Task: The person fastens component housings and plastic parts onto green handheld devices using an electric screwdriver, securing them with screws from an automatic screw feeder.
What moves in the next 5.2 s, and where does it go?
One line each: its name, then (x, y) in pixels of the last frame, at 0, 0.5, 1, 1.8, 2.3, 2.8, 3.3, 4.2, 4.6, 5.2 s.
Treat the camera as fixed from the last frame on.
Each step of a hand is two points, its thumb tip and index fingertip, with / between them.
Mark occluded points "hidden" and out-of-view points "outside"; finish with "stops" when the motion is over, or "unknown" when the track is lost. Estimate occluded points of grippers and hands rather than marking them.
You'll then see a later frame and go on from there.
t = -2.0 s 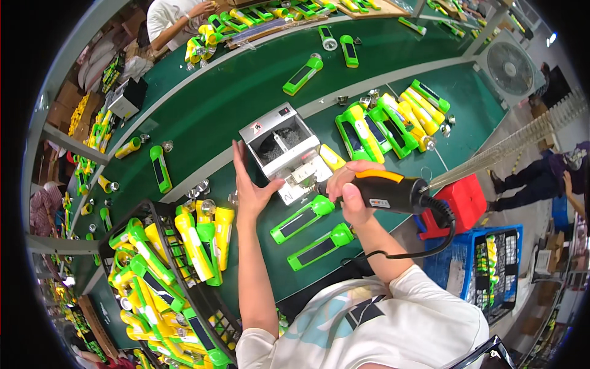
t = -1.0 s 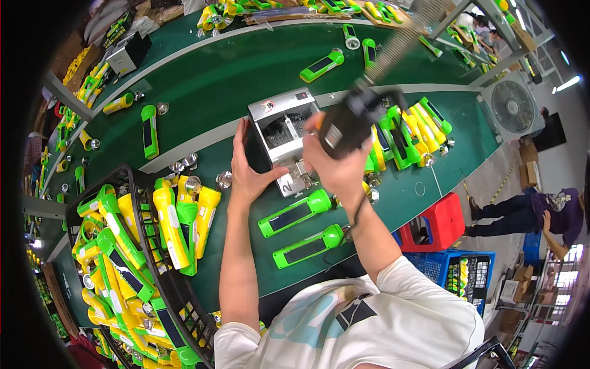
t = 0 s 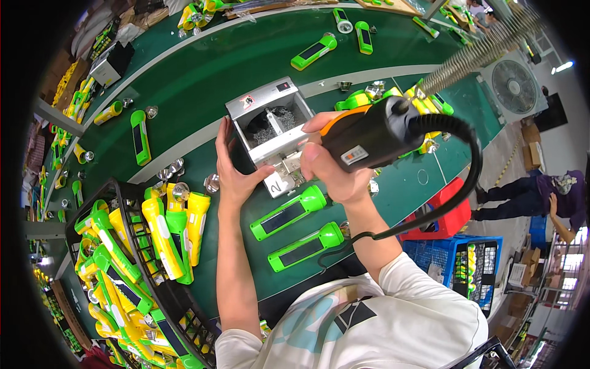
black and orange electric screwdriver: (361, 138) (342, 99) (329, 112) (374, 150) (311, 88) (324, 164) (301, 194) (279, 214) (397, 159) (387, 159)
green solar flashlight: (288, 214) (288, 214) (288, 214) (288, 214) (296, 212) (291, 215) (275, 223) (289, 213) (296, 209) (298, 209)
left hand: (277, 167)/(226, 118) (276, 167)/(224, 118) (278, 166)/(222, 120) (260, 236)/(248, 219) (273, 237)/(263, 218) (279, 233)/(253, 199) (282, 235)/(245, 197) (276, 233)/(241, 197) (279, 234)/(245, 200) (279, 234)/(249, 203)
right hand: (304, 144)/(308, 123) (289, 126)/(293, 113) (277, 143)/(286, 131) (308, 154)/(313, 129) (270, 119)/(272, 117) (259, 193)/(264, 166) (249, 212)/(247, 191) (243, 227)/(239, 208) (341, 155)/(348, 131) (325, 160)/(332, 134)

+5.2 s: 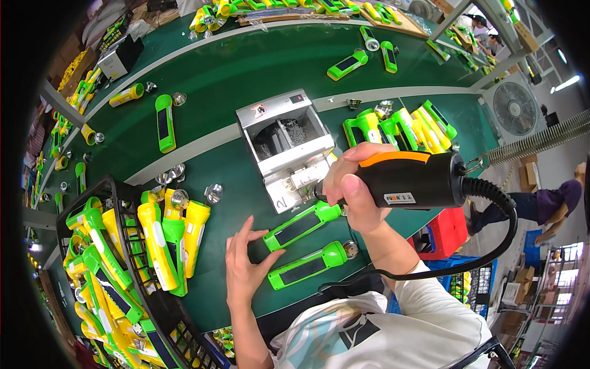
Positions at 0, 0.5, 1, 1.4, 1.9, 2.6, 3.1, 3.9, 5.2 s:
black and orange electric screwdriver: (404, 180) (398, 182) (346, 121) (327, 123) (303, 223) (283, 239) (248, 249) (407, 170) (343, 120)
green solar flashlight: (301, 226) (301, 227) (301, 224) (300, 224) (272, 244) (320, 215) (307, 220) (302, 225) (303, 225)
left hand: (279, 251)/(251, 217) (278, 252)/(252, 219) (280, 251)/(254, 218) (280, 249)/(258, 220) (277, 251)/(265, 228) (273, 251)/(262, 227) (270, 244)/(260, 232) (287, 248)/(279, 223) (284, 245)/(285, 224)
right hand: (342, 178)/(350, 151) (324, 181)/(335, 157) (292, 149)/(295, 136) (273, 161)/(277, 154) (248, 250)/(249, 234) (250, 266)/(245, 240) (239, 271)/(233, 250) (345, 172)/(348, 147) (293, 158)/(296, 152)

